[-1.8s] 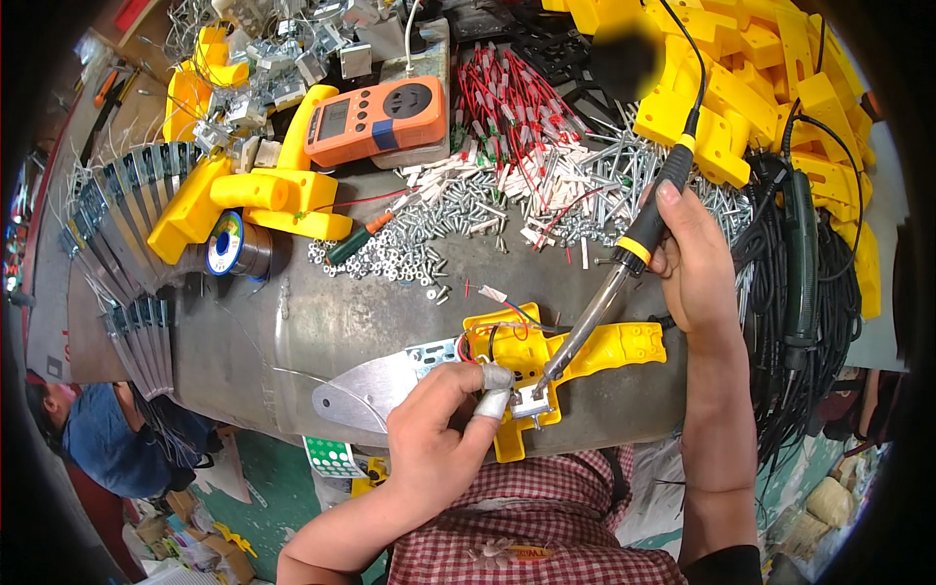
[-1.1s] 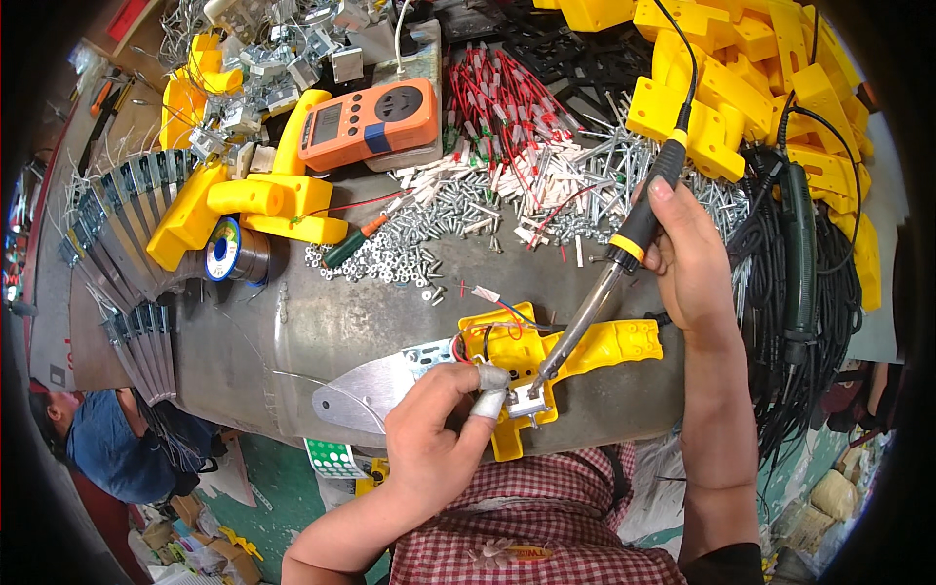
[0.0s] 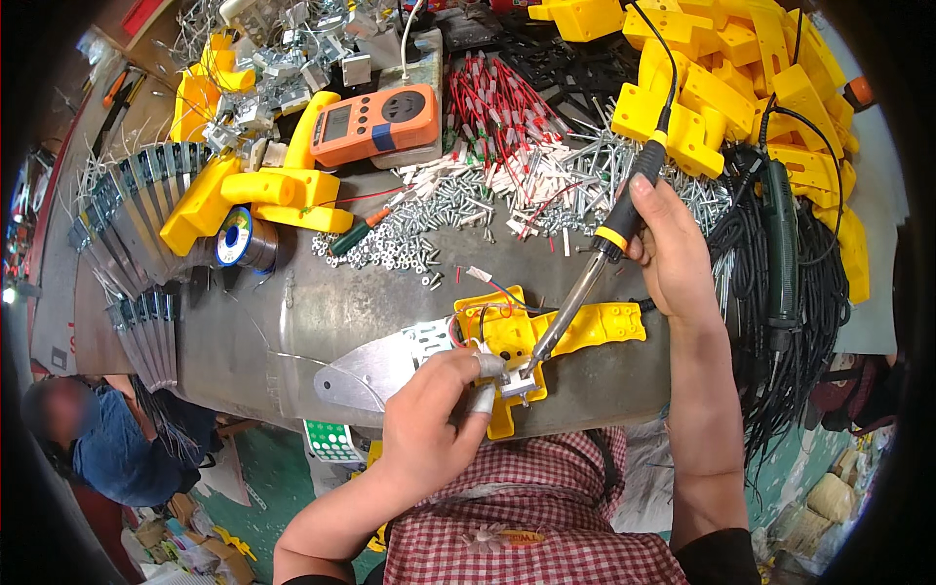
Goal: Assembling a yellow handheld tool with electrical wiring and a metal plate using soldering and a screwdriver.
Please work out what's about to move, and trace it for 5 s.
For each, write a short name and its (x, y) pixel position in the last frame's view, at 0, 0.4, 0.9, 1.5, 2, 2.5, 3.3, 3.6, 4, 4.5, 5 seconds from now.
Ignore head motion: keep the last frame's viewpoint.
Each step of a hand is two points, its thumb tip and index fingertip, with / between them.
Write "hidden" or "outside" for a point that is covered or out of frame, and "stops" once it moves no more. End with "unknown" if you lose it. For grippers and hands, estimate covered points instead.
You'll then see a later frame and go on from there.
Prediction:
black and yellow soldering iron: (620, 224) (626, 214) (623, 217) (635, 220) (637, 224) (635, 224) (632, 229) (632, 226) (628, 229) (627, 231) (668, 212)
thin strand of solder wire: (325, 364) (317, 358) (339, 350) (346, 350) (348, 349) (344, 350) (316, 347) (306, 345) stops
left hand: (476, 392)/(476, 359) (387, 422)/(388, 398) (445, 389)/(451, 380) (461, 386)/(460, 368) (478, 383)/(479, 368) (463, 381)/(464, 362) (477, 306)/(488, 291) (493, 361)/(509, 330) (493, 359)/(505, 329) (491, 366)/(518, 335) (492, 366)/(514, 332)
right hand: (640, 177)/(621, 200) (648, 166)/(628, 185) (645, 169)/(628, 193) (660, 170)/(641, 191) (667, 171)/(643, 191) (660, 174)/(643, 188) (647, 180)/(634, 194) (648, 176)/(634, 194) (648, 179)/(631, 198) (647, 179)/(631, 201) (694, 162)/(674, 180)

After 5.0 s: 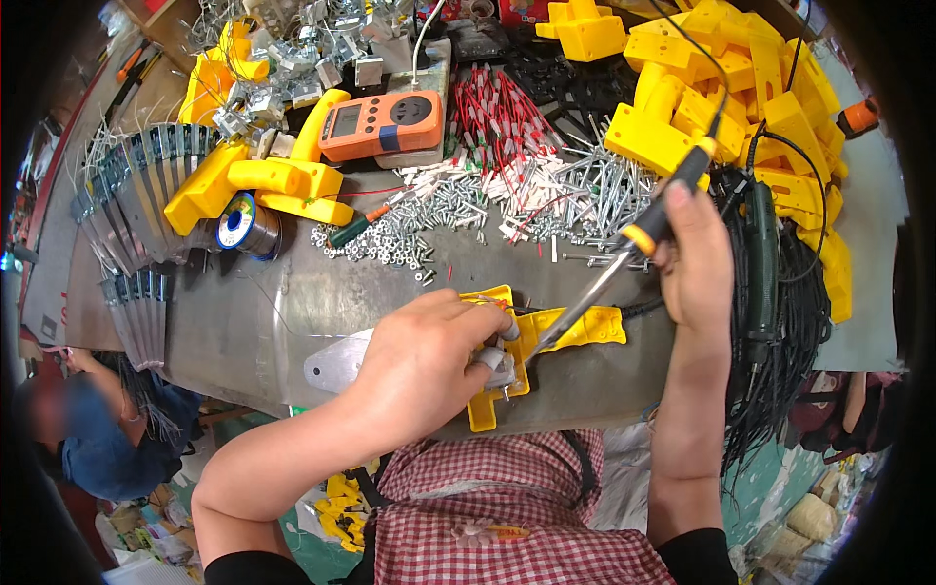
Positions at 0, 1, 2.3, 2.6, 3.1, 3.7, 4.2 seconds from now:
black and yellow soldering iron: (648, 227) (502, 29) stops
right hand: (677, 182)/(657, 198) (507, 105)/(514, 100) (495, 316)/(483, 306) (492, 315)/(484, 302) (484, 293)/(480, 283) stops

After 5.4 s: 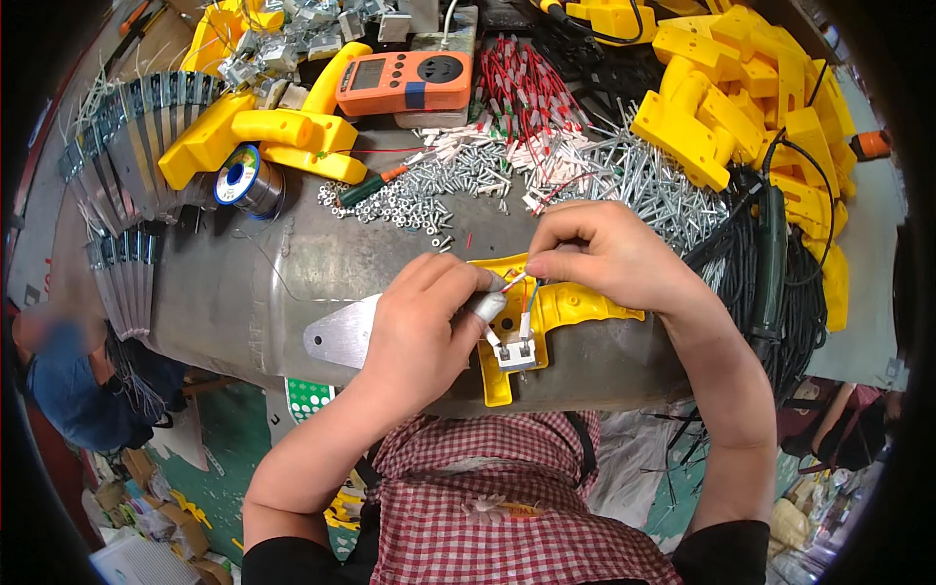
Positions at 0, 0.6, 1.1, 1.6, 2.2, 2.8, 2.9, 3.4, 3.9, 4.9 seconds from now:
yellow tool housing with pointed metal plate: (507, 316) (502, 321) (516, 312) (517, 310) (510, 308) (513, 312) (511, 310) (512, 310) (515, 314) (498, 334)
small white and metal thermostat switch: (516, 354) (516, 354) (518, 354) (507, 349) (499, 349) (498, 348) (499, 348) (495, 348) (502, 350) (539, 358)
left hand: (481, 303)/(484, 283) (473, 325)/(469, 293) (473, 342)/(492, 324) (450, 327)/(490, 325) (446, 337)/(479, 330) (489, 316)/(502, 294) (484, 318)/(495, 299) (482, 322)/(489, 309) (486, 337)/(491, 321) (489, 388)/(527, 300)
right hand: (531, 271)/(536, 265) (527, 285)/(529, 274) (515, 381)/(538, 331) (512, 371)/(530, 336) (502, 372)/(522, 345) (505, 371)/(527, 350) (505, 370)/(529, 349) (502, 368)/(526, 352) (503, 369)/(531, 357) (537, 391)/(551, 347)

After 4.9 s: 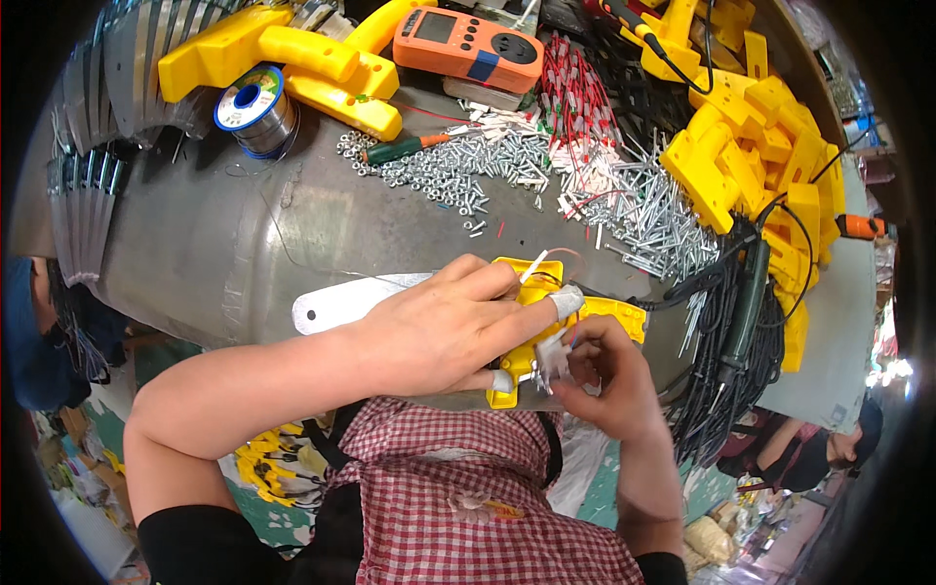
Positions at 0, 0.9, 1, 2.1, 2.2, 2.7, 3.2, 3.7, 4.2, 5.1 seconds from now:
yellow tool housing with pointed metal plate: (524, 329) (525, 317) (522, 318) (520, 325) (524, 325) (530, 330) (524, 333) (543, 357) (532, 354) (559, 357)
small white and metal thermostat switch: (553, 357) (536, 344) (536, 343) (523, 343) (527, 341) (538, 333) (536, 328) (553, 361) (533, 353) hidden
left hand: (501, 382)/(564, 301) (496, 379)/(528, 322) (506, 367)/(528, 323) (498, 369)/(518, 327) (501, 367)/(520, 314) (510, 358)/(531, 288) (454, 361)/(493, 271) (460, 403)/(526, 311) (462, 400)/(512, 293) (512, 380)/(563, 331)
right hand: (547, 389)/(566, 348) (527, 361)/(540, 322) (530, 362)/(542, 323) (559, 320)/(552, 311) (564, 330)/(549, 315) (532, 362)/(549, 305) (537, 351)/(542, 305) (550, 386)/(564, 338) (539, 384)/(544, 351) (551, 413)/(547, 350)

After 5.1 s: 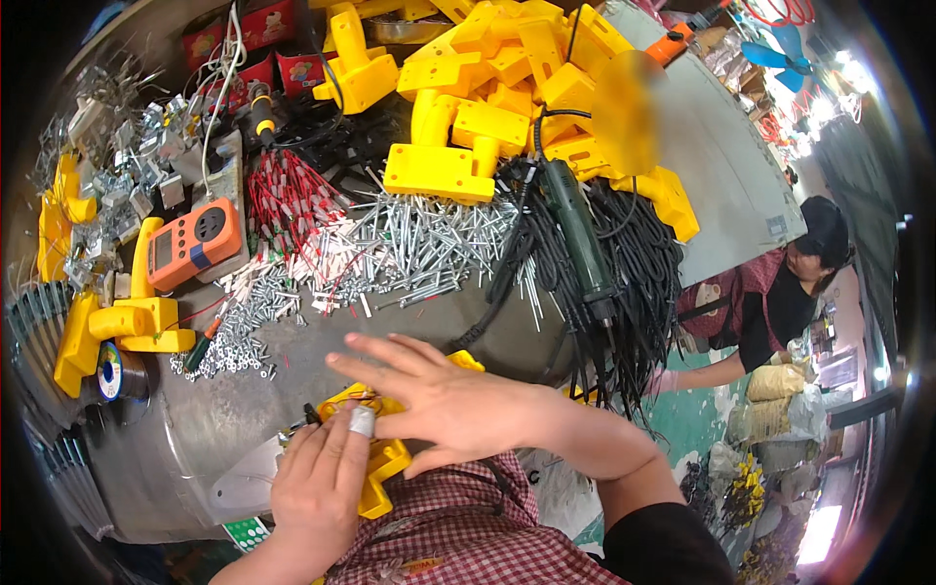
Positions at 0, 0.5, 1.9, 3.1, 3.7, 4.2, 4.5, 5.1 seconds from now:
dark green electric screwdriver: (579, 234) (584, 233) (454, 254) (461, 444) (461, 255) (452, 228) (418, 226) (406, 223)
left hand: (354, 467)/(352, 415) (360, 464)/(363, 413) (371, 446)/(374, 426) (366, 429)/(367, 417) (370, 431)/(366, 424) stops
right hand: (414, 470)/(363, 431) (578, 247)/(597, 194) (465, 221)/(469, 136) (449, 499)/(530, 360) (469, 231)/(459, 146) (418, 214)/(453, 145) (391, 212)/(415, 144) (380, 211)/(403, 141)

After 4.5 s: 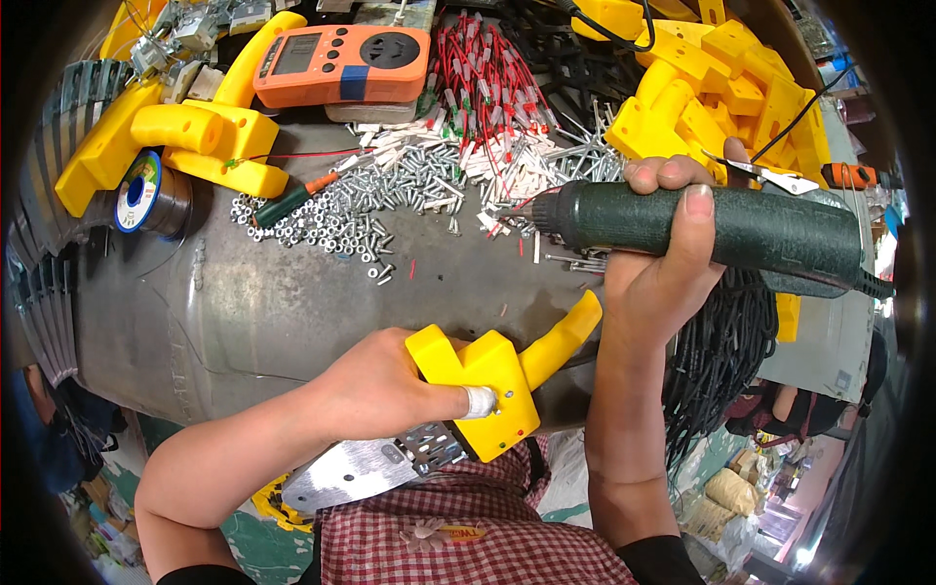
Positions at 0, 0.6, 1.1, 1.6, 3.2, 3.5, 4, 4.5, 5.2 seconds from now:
yellow tool housing with pointed metal plate: (483, 390) (484, 391) (483, 381) (487, 350) (487, 394) (492, 395) (493, 399) (493, 397) (496, 385)
dark green electric screwdriver: (702, 225) (702, 218) (736, 255) (756, 357) (735, 279) (734, 268) (704, 245) (711, 255) (693, 315)
left hand: (488, 404)/(474, 370) (488, 404)/(475, 373) (482, 386)/(473, 356) (473, 339)/(474, 332) (482, 384)/(478, 369) (490, 393)/(478, 368) (488, 396)/(480, 370) (493, 397)/(483, 370) (482, 381)/(482, 354)
right hand: (696, 196)/(728, 140) (697, 190)/(727, 131) (740, 225)/(771, 170) (823, 384)/(816, 289) (752, 264)/(771, 201) (733, 242)/(756, 197) (694, 212)/(727, 158) (723, 227)/(745, 167) (742, 291)/(704, 212)

